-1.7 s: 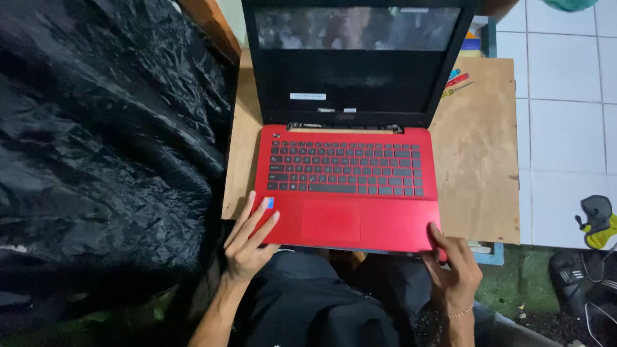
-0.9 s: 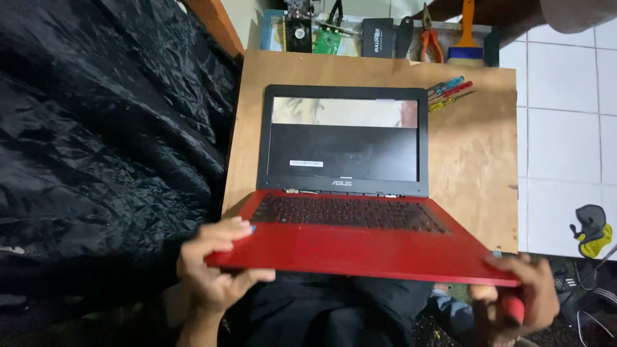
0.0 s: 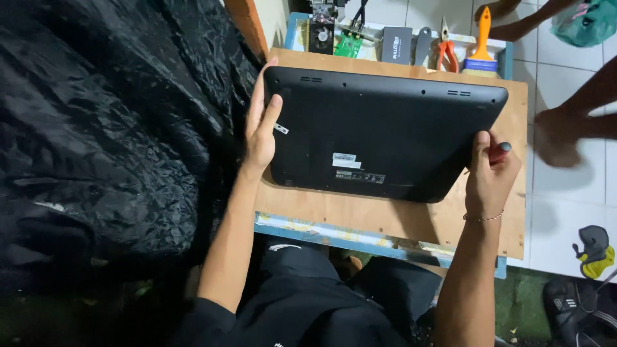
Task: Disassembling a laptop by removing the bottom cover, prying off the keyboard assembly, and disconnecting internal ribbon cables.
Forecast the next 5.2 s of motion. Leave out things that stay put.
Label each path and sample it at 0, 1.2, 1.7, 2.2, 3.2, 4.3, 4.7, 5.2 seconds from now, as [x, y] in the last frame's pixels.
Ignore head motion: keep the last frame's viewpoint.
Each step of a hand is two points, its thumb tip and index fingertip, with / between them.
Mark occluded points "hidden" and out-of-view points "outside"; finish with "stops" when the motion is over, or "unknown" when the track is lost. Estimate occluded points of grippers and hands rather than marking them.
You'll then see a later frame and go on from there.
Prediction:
red and black laptop: [376, 133] [373, 127] [364, 146] [363, 148] [359, 155] stops
red-handled screwdriver: [499, 151] [461, 171] [453, 181] [448, 176] [437, 174] [492, 198] [489, 201] [443, 161]
small foil-lined memory cover: [292, 145] [300, 131] [290, 139] [301, 134] [280, 157] [463, 172] [462, 173] [473, 170]
left hand: [275, 96]/[272, 63] [311, 149]/[267, 104] [306, 162]/[265, 127] [306, 160]/[283, 134] [272, 162]/[271, 145] [293, 156]/[270, 131] [286, 154]/[273, 136] [289, 149]/[277, 130]
right hand: [481, 132]/[469, 123] [457, 155]/[452, 160] [449, 166]/[444, 172] [440, 165]/[442, 175] [432, 162]/[442, 189] [482, 188]/[485, 212] [481, 192]/[489, 203] [426, 155]/[444, 154]

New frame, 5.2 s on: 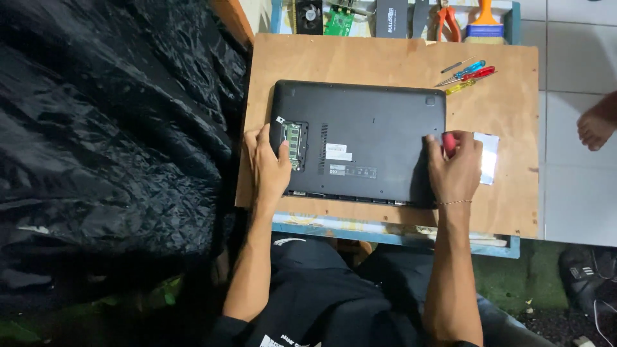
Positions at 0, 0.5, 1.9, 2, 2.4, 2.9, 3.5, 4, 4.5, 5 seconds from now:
red and black laptop: [357, 143] [362, 140] [375, 170] [378, 179] [368, 184] [348, 193] [345, 164] [348, 136] stops
red-handled screwdriver: [449, 144] [467, 142] [519, 204] [537, 207] [546, 181] [541, 140] [540, 75] [502, 90] [475, 100] [456, 108]
red keyboard assembly: hidden hidden hidden hidden [372, 195] [345, 231] [340, 214] [342, 182] stops
left hand: [285, 144]/[271, 125] [284, 144]/[267, 122] [248, 145]/[245, 144] [251, 155]/[244, 149] [252, 178]/[204, 140] [254, 260]/[232, 207] [280, 262]/[277, 239] [288, 221]/[284, 208] [282, 222]/[262, 229] [297, 192]/[267, 154]
right hand: [431, 139]/[450, 136] [448, 133]/[460, 127] [477, 192]/[508, 175] [533, 207]/[501, 180] [500, 173]/[484, 166] [511, 118]/[510, 128] [519, 58]/[509, 62] unknown

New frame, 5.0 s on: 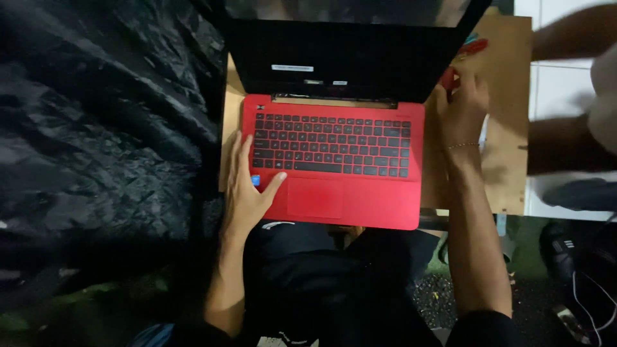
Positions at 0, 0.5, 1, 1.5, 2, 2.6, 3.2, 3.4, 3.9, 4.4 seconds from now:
red-handled screwdriver: [448, 81] [442, 100] stops
left hand: [284, 174]/[250, 135] [297, 201]/[257, 140] [291, 193]/[260, 144] [292, 197]/[261, 147] [289, 194]/[261, 147] [284, 189]/[260, 145] [280, 189]/[256, 144] [282, 190]/[256, 145] [293, 225]/[266, 165] [295, 222]/[256, 180]
right hand: [444, 87]/[449, 76] [450, 142]/[451, 135] [450, 175]/[442, 170] [447, 178]/[441, 174] [446, 182]/[446, 174] [448, 177]/[444, 173] [448, 179]/[443, 175] [448, 179]/[443, 175] [378, 236]/[406, 182] [380, 231]/[416, 192]

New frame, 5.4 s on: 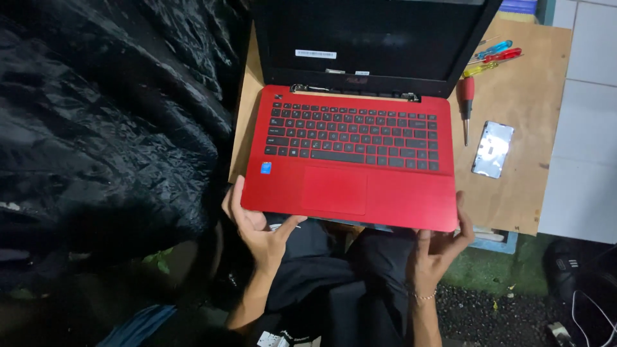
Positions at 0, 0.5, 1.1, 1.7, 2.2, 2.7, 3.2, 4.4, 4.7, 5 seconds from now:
red and black laptop: [355, 114] [359, 101] [358, 100] [357, 103] [350, 105] [345, 104] [344, 110] stops
red keyboard assembly: [351, 154] [357, 142] [359, 140] [357, 143] [345, 146] [335, 144] [332, 152] [327, 150] [329, 154] [330, 160]
left hand: [300, 211]/[240, 181] [312, 198]/[243, 163] [316, 199]/[246, 170] [322, 204]/[248, 176] [411, 235]/[389, 191] [408, 221]/[390, 198] [388, 230]/[374, 205] [375, 237]/[365, 211] [374, 238]/[364, 217] [374, 246]/[362, 220]
right hand: [426, 229]/[457, 211] [445, 206]/[494, 189] [415, 198]/[497, 189] [435, 212]/[479, 199] [424, 223]/[471, 202] [427, 225]/[451, 202] [428, 229]/[430, 194] [418, 223]/[409, 203] [425, 201]/[408, 191] [433, 166]/[422, 168]

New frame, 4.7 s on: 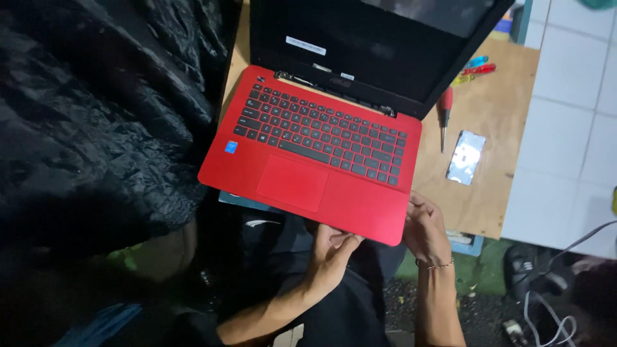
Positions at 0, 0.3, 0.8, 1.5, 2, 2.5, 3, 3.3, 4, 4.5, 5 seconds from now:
red keyboard assembly: [316, 153] [316, 160] [323, 162] [317, 162] [327, 155] [326, 156] [325, 158] [328, 150] [331, 147] stops
left hand: [359, 238]/[349, 217] [358, 246]/[347, 220] [361, 239]/[350, 229] [242, 188]/[194, 149] [232, 179]/[225, 162] [234, 193]/[225, 172] [234, 188]/[217, 162] [229, 168]/[189, 138] [262, 178]/[245, 170] [271, 173]/[234, 153] [270, 195]/[247, 168]
right hand: [408, 204]/[391, 193] [417, 170]/[407, 172] [381, 236]/[419, 194] [367, 238]/[399, 206] [378, 230]/[416, 196] [376, 234]/[413, 198] [397, 233]/[418, 208] [417, 221]/[436, 197] [425, 211]/[442, 190] [424, 210]/[442, 191] [431, 206]/[446, 183]

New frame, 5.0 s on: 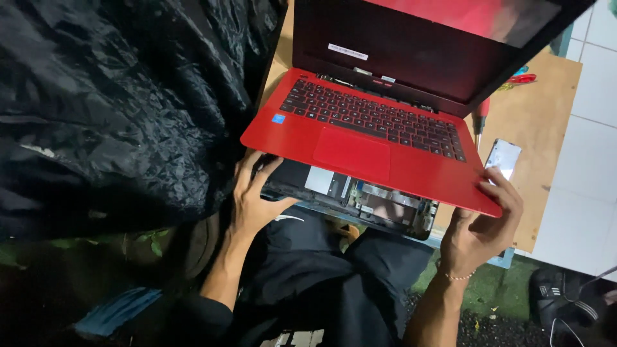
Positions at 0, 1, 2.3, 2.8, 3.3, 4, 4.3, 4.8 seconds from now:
red and black laptop: [376, 111] [376, 111] [376, 111] [376, 111] [382, 103] stops
red keyboard assembly: [368, 138] [391, 107] [397, 109] [393, 112] [392, 104] stops
left hand: [299, 189]/[281, 159] [320, 186]/[288, 152] [333, 201]/[315, 140] [334, 203]/[319, 141] [337, 185]/[293, 142] [333, 176]/[269, 131] [284, 152]/[263, 127] [288, 130]/[272, 92]
right hand: [469, 204]/[484, 183] [523, 151]/[518, 131] [516, 155]/[514, 134] [518, 154]/[509, 136] [514, 147]/[510, 130] [517, 141]/[511, 125] stops

